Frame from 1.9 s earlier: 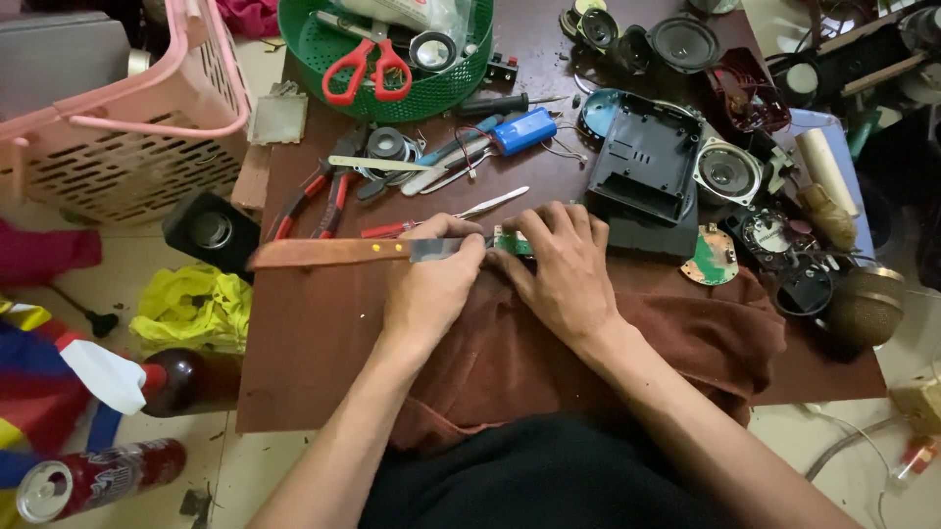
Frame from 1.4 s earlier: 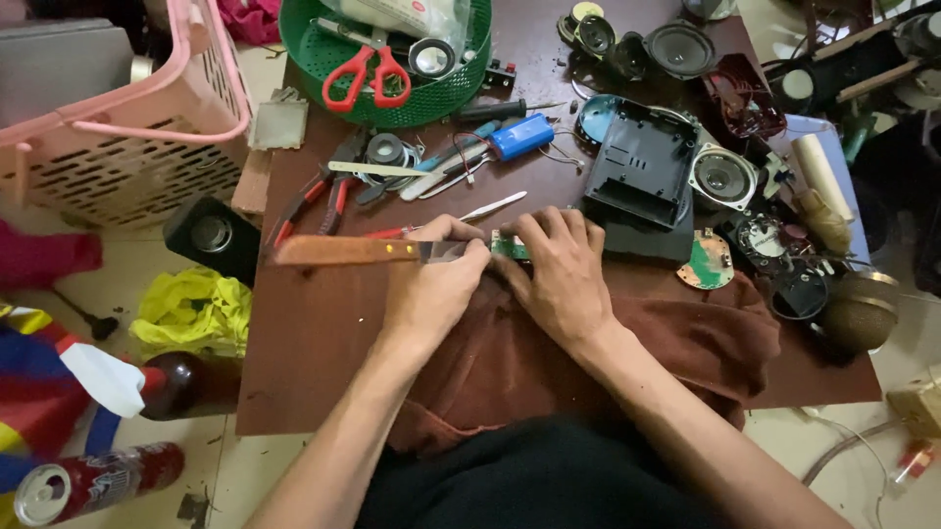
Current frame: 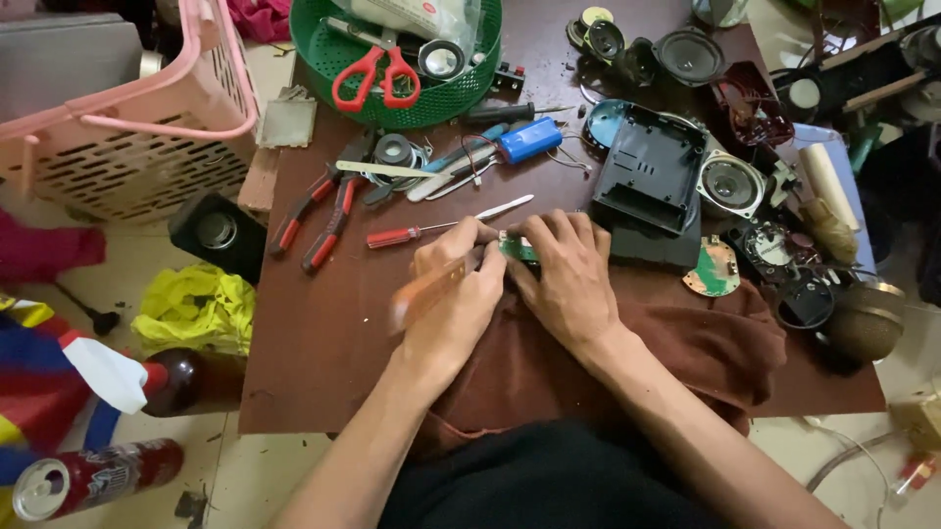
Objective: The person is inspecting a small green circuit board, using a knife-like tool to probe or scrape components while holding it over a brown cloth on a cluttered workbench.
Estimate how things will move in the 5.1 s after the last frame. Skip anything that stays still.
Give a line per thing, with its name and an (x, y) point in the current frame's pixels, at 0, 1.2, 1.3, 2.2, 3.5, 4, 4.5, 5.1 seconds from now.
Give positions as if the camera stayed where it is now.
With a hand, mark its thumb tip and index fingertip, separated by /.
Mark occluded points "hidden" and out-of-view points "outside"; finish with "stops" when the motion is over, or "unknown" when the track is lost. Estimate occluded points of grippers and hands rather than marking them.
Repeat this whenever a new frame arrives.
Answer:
knife with wooden handle: (438, 282) (454, 273) (458, 276) (437, 238) (424, 211) (415, 265) (390, 279) (380, 264)
left hand: (491, 247)/(499, 245) (495, 244)/(501, 245) (497, 243)/(501, 247) (498, 236)/(500, 237) (498, 237)/(507, 238) (490, 232)/(498, 228) (487, 229)/(487, 223) (488, 233)/(489, 224)

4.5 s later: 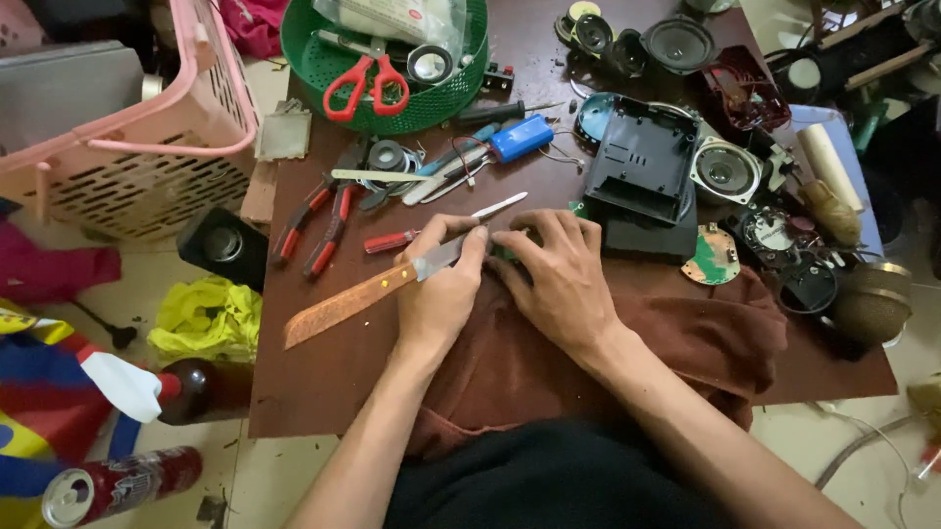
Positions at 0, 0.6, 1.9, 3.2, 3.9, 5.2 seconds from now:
knife with wooden handle: (385, 284) (375, 270) (364, 255) (378, 277) (381, 277) (384, 286)
left hand: (478, 230)/(478, 224) (480, 233)/(481, 225) (483, 253)/(487, 242) (484, 254)/(488, 245) stops
right hand: (493, 259)/(500, 240) (495, 258)/(496, 245) (495, 260)/(509, 235) (497, 261)/(523, 252) stops

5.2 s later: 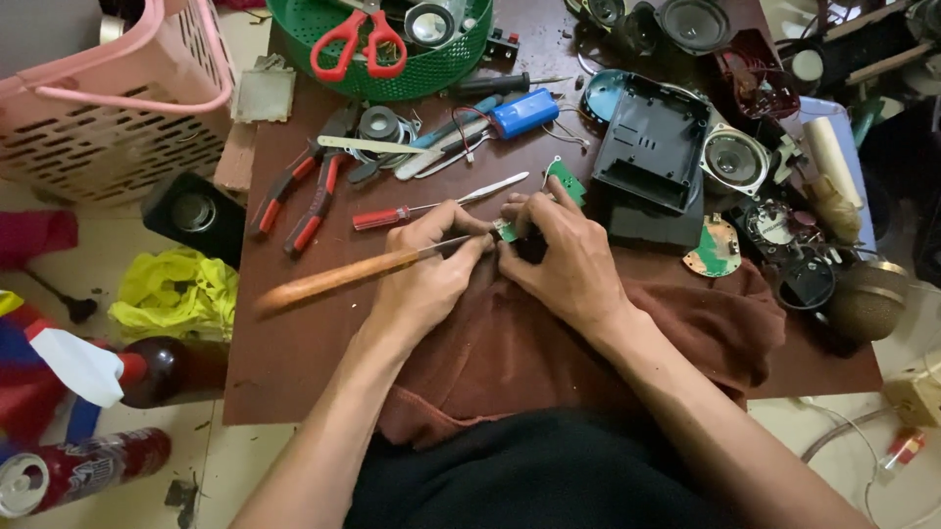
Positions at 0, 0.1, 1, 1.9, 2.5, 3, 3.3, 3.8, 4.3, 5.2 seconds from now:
knife with wooden handle: (375, 266) (372, 264) (357, 239) (394, 228) (404, 194) (384, 163) (396, 189) (392, 182) (367, 199) (356, 244)
left hand: (486, 240)/(490, 234) (488, 242)/(492, 236) (478, 228)/(478, 219) (491, 220)/(488, 215) (491, 213)/(487, 213) (484, 210)/(482, 208) (495, 208)/(487, 206) (494, 208)/(487, 205) (493, 212)/(485, 204) (474, 218)/(466, 215)
right hand: (499, 247)/(525, 237) (501, 247)/(526, 238) (496, 253)/(503, 214) (503, 251)/(520, 222) (503, 252)/(522, 223) (507, 252)/(524, 223) (507, 249)/(526, 220) (504, 251)/(525, 223) (505, 250)/(523, 219) (500, 250)/(502, 221)

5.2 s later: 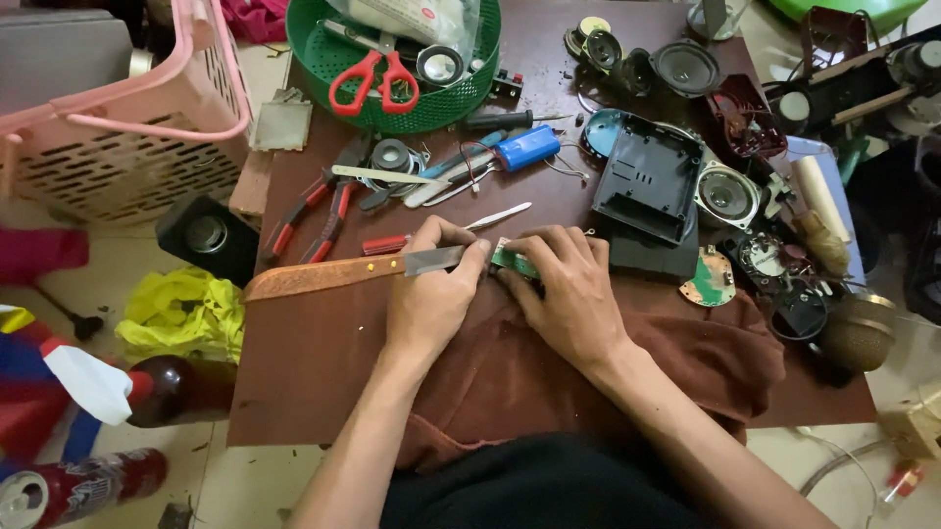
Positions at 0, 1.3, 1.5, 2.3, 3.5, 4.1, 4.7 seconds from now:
knife with wooden handle: (368, 269) (353, 253) (363, 258) (373, 273) (387, 281) (390, 274) (393, 271)
small green circuit board: (515, 260) (515, 264) (515, 265) (526, 263) stops
left hand: (481, 245)/(473, 243) (478, 234)/(467, 233) (479, 237)/(468, 236) (497, 246)/(481, 242) (494, 229)/(483, 242) (493, 232)/(484, 240) (495, 239)/(488, 247)
right hand: (504, 276)/(507, 249) (519, 277)/(511, 248) (521, 285)/(507, 254) (539, 274)/(522, 257) (524, 265)/(537, 262) stops

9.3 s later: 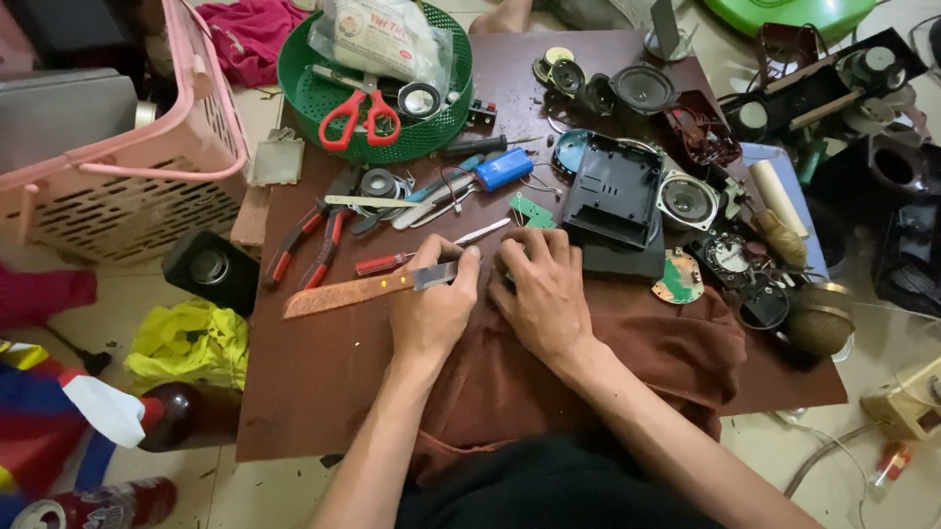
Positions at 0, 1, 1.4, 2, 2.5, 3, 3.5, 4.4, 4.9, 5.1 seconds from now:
knife with wooden handle: (379, 285) (369, 278) (372, 279) (366, 256) (366, 235) (371, 243) (379, 246) (369, 261) stops

